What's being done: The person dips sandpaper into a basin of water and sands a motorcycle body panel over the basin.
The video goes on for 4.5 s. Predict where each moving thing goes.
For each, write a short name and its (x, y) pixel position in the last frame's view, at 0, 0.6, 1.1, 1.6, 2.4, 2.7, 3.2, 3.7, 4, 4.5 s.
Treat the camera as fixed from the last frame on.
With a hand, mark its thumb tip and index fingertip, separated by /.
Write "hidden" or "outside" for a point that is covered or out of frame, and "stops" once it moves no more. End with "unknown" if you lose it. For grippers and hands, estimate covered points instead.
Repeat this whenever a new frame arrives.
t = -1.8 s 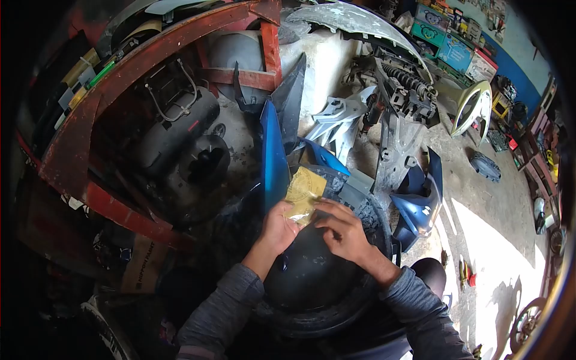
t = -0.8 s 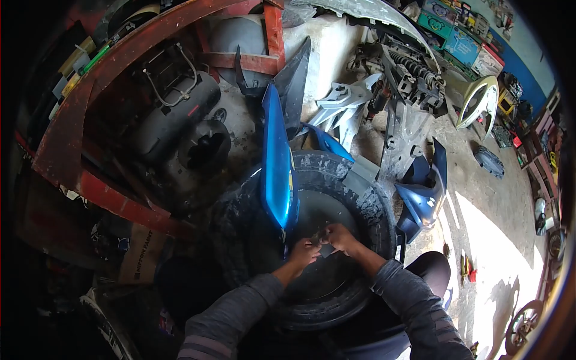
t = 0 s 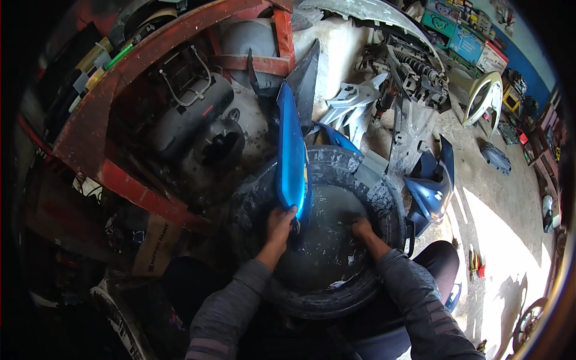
folded yellow-backed sandpaper: (354, 221) (334, 199) (348, 196) (368, 169) (364, 146) (343, 174) (323, 205) (347, 230) (330, 211) (335, 185)
long bright blue motorcycle panel: (292, 157) (283, 160) (301, 163) (327, 181) (326, 178) (323, 192) (299, 200) (291, 191) (293, 191) (299, 181)
left hand: (290, 203)/(281, 203) (307, 199)/(305, 193) (316, 203)/(293, 184) (286, 189)/(276, 153) (304, 185)/(285, 177) (299, 203)/(280, 184) (298, 226)/(276, 185) (300, 221)/(275, 179) (305, 212)/(278, 178) (313, 213)/(290, 182)
right hand: (347, 227)/(349, 221) (335, 197)/(332, 188) (340, 188)/(338, 192) (350, 167)/(353, 168) (367, 158)/(363, 140) (351, 186)/(340, 168) (335, 213)/(322, 202) (340, 237)/(345, 226) (337, 206)/(334, 203) (338, 198)/(328, 178)

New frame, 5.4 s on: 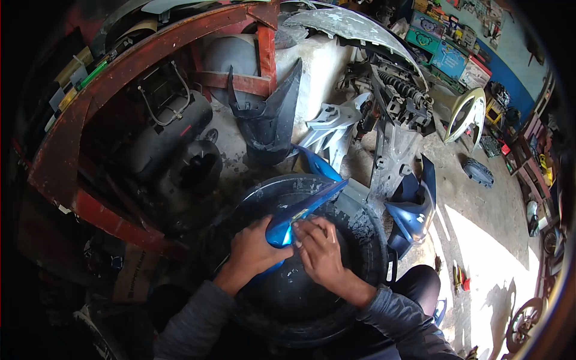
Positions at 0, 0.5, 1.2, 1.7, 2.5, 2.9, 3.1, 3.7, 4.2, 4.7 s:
folded yellow-backed sandpaper: (299, 234) (296, 235) (303, 230) (311, 223) (311, 219) (309, 226) (304, 232) (311, 224) (305, 229) (306, 229)
right hand: (302, 238)/(299, 221) (305, 237)/(300, 218) (305, 236)/(301, 219) (313, 233)/(308, 212) (312, 219)/(309, 207) (312, 233)/(304, 215) (305, 238)/(299, 220) (309, 232)/(304, 213) (305, 235)/(301, 216) (307, 239)/(300, 218)

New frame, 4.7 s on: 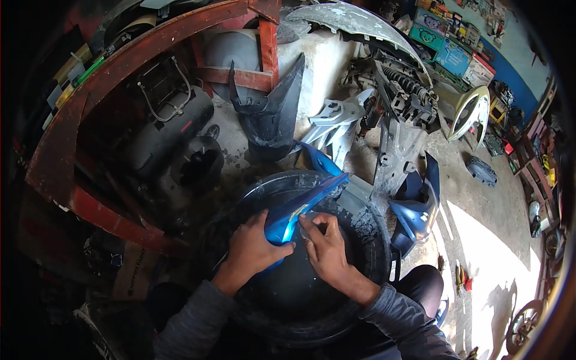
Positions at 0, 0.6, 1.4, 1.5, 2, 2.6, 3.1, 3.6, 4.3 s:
folded yellow-backed sandpaper: (308, 228) (311, 224) (309, 225) (313, 221) (311, 223) (313, 221) (320, 215) (328, 247) (309, 230)
right hand: (309, 238)/(302, 216) (312, 233)/(308, 211) (308, 236)/(301, 215) (313, 230)/(307, 208) (310, 235)/(305, 210) (310, 232)/(305, 210) (317, 221)/(315, 206) (322, 248)/(324, 243) (315, 232)/(318, 205)

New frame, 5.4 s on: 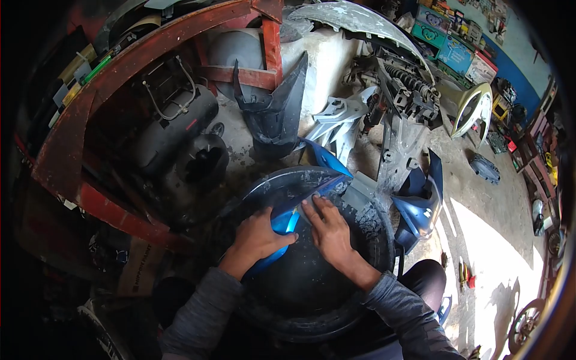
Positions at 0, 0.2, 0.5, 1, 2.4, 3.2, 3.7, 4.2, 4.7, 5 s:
folded yellow-backed sandpaper: (311, 209) (311, 210) (313, 205) (311, 210) (315, 214) (320, 204) (321, 208) (319, 214) (322, 210) (325, 206)
right hand: (316, 227)/(308, 200) (316, 222)/(309, 196) (317, 221)/(310, 196) (314, 226)/(305, 203) (308, 235)/(299, 213) (317, 221)/(309, 197) (317, 225)/(311, 200) (319, 227)/(309, 203) (320, 226)/(309, 203) (322, 221)/(312, 197)

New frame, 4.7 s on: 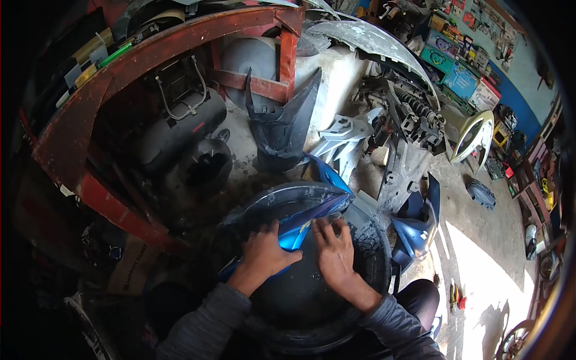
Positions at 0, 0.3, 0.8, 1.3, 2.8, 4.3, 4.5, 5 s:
folded yellow-backed sandpaper: (328, 227) (330, 223) (326, 230) (320, 235) (320, 225) (310, 233) (306, 236) (306, 239)
right hand: (324, 242)/(316, 219) (326, 237)/(319, 213) (319, 243)/(316, 220) (316, 240)/(314, 220) (322, 236)/(321, 212) (315, 243)/(310, 216) (308, 249)/(307, 221) (310, 251)/(306, 226)

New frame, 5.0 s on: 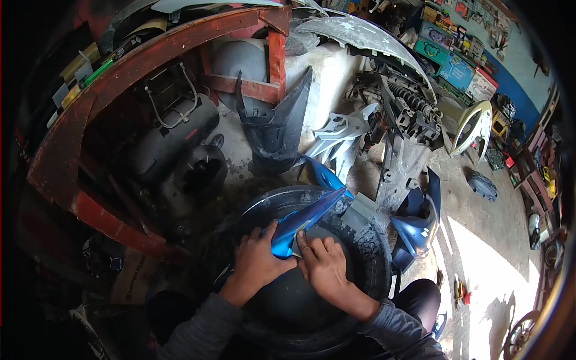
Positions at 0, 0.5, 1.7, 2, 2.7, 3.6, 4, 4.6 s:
folded yellow-backed sandpaper: (300, 246) (302, 244) (301, 245) (305, 242) (303, 245) (322, 234) (310, 243) (317, 246)
long bright blue motorcycle panel: (284, 238) (286, 238) (286, 238) (286, 237) (285, 238) (293, 237) (285, 242) (283, 251)
left hand: (293, 258)/(272, 218) (294, 259)/(275, 219) (295, 260)/(276, 218) (295, 259)/(276, 219) (294, 260)/(274, 220) (298, 262)/(279, 218) (293, 267)/(272, 222) (292, 282)/(268, 232)
right hand: (305, 257)/(299, 232) (305, 256)/(300, 229) (307, 256)/(299, 232) (309, 252)/(303, 227) (306, 255)/(299, 234) (321, 247)/(319, 219) (317, 254)/(307, 226) (320, 260)/(314, 228)

